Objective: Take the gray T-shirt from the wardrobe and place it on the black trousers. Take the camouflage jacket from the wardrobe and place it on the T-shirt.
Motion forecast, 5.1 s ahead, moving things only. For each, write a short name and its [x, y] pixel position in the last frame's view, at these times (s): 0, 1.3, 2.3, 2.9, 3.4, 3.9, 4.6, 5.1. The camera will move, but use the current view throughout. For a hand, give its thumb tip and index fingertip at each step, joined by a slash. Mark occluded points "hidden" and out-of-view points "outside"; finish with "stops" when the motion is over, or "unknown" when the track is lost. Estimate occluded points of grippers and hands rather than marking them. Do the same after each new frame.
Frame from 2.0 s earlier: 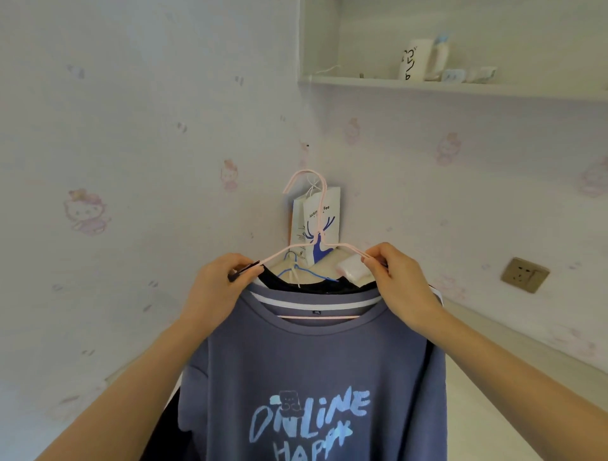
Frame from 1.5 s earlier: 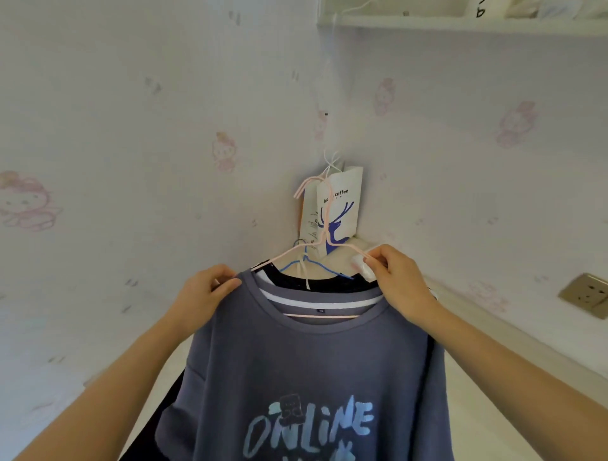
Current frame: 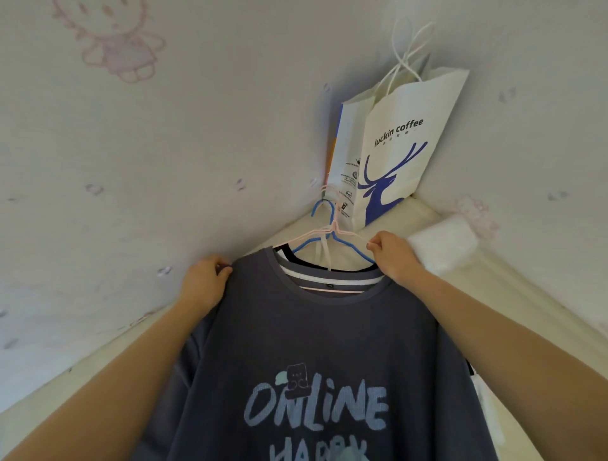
gray printed T-shirt on pink hanger: [318, 399] [306, 456] [306, 456] [306, 456] [306, 456] hidden hidden hidden
left hand: [226, 269]/[227, 269] [273, 410]/[267, 380] outside unknown
right hand: [373, 241]/[372, 247] [370, 397]/[379, 358] outside unknown

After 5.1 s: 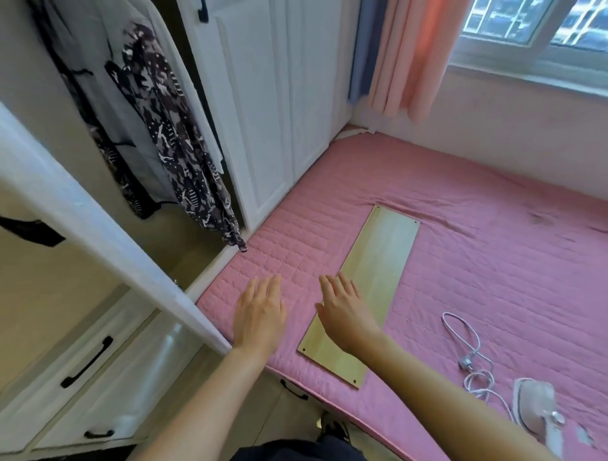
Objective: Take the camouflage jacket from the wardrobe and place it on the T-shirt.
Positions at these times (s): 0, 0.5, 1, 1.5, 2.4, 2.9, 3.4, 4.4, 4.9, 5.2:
camouflage jacket and white shirt on hangers: [152, 119] [152, 119] [152, 119] [152, 119] [146, 108] [142, 112] [145, 103] [261, 167] [309, 212] [319, 220]
left hand: [283, 299]/[275, 272] [260, 218]/[247, 200] [204, 132]/[191, 114] [153, 45]/[141, 16] outside outside outside outside/[178, 9] [230, 45]/[256, 50] [258, 45]/[276, 33]
right hand: [317, 300]/[324, 272] [303, 212]/[299, 188] [243, 121]/[236, 97] [174, 50]/[160, 29] outside outside outside [244, 42]/[226, 15] [323, 102]/[299, 76] [346, 128]/[322, 96]

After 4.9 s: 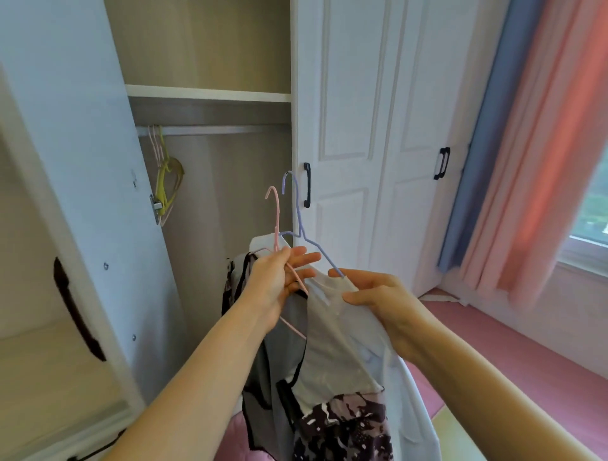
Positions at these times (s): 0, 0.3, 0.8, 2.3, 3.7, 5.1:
camouflage jacket and white shirt on hangers: [328, 390] [326, 416] outside hidden hidden hidden
left hand: [287, 248]/[307, 252] [299, 257]/[314, 252] [297, 328]/[307, 306] unknown
right hand: [344, 303]/[328, 279] [347, 337]/[331, 306] [334, 419]/[321, 392] unknown

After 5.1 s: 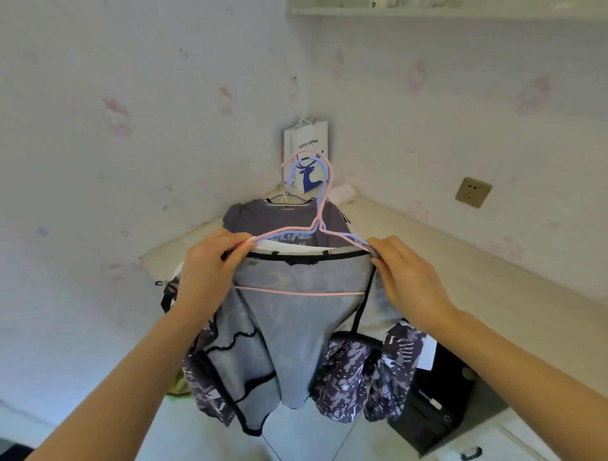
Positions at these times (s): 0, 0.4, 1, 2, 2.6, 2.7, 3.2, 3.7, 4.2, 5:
camouflage jacket and white shirt on hangers: [302, 337] [281, 265] [281, 209] [291, 251] [288, 242] [288, 245] [288, 251] [286, 251] [283, 266] [283, 266]
left hand: [249, 241]/[255, 240] [242, 170]/[248, 171] [255, 129]/[258, 132] [244, 205]/[247, 205] [241, 188]/[242, 189] [241, 192]/[244, 193] [241, 197]/[243, 200] [266, 207]/[260, 200] [275, 225]/[270, 220] [276, 278]/[278, 268]
right hand: [373, 257]/[366, 243] [339, 176]/[335, 171] [328, 133]/[325, 132] [312, 192]/[311, 194] [308, 183]/[306, 184] [309, 188]/[307, 189] [309, 193]/[307, 194] [307, 198]/[310, 192] [306, 221]/[312, 212] [313, 286]/[324, 276]

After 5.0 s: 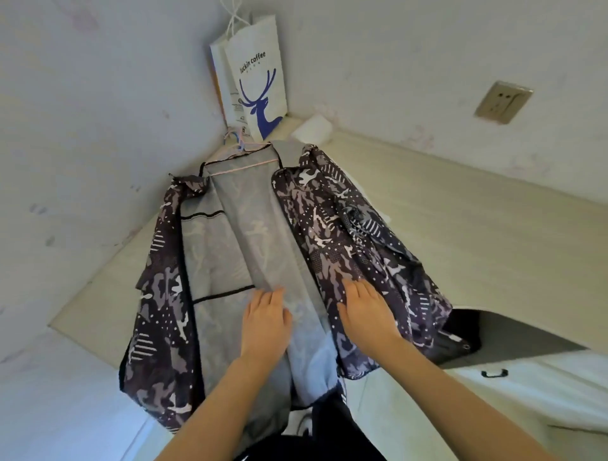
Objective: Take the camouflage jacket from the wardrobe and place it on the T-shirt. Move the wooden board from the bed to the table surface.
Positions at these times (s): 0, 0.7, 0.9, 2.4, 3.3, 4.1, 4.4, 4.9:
left hand: [284, 309]/[280, 289] [412, 386]/[418, 371] [473, 451]/[480, 439] outside outside outside outside outside
right hand: [341, 306]/[349, 283] [479, 428]/[490, 401] outside outside outside outside outside outside

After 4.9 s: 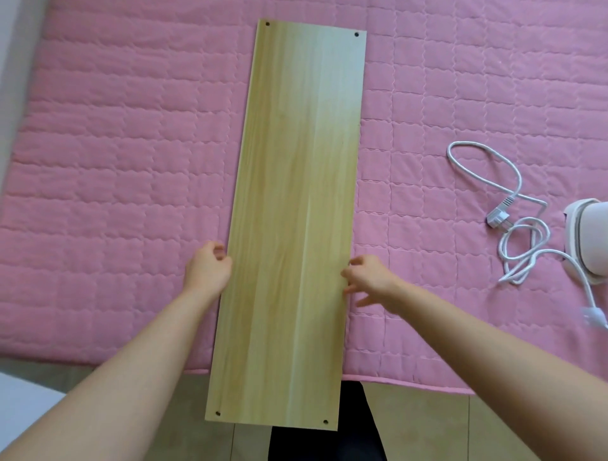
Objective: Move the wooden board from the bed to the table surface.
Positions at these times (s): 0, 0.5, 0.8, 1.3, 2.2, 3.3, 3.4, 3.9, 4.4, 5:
long wooden board: [295, 211] [295, 214] [292, 226] [288, 266] [297, 265] [341, 284] [340, 294] [295, 359] outside outside
left hand: [224, 259]/[222, 248] [245, 245]/[226, 223] [245, 261]/[220, 243] [239, 310]/[219, 297] [244, 303]/[232, 301] [348, 406]/[341, 385] [361, 452]/[351, 428] unknown
right hand: [347, 275]/[341, 273] [338, 257]/[343, 262] [341, 287]/[341, 287] [342, 341]/[342, 343] [338, 259]/[327, 231] [385, 295]/[358, 316] [396, 321]/[364, 345] outside unknown

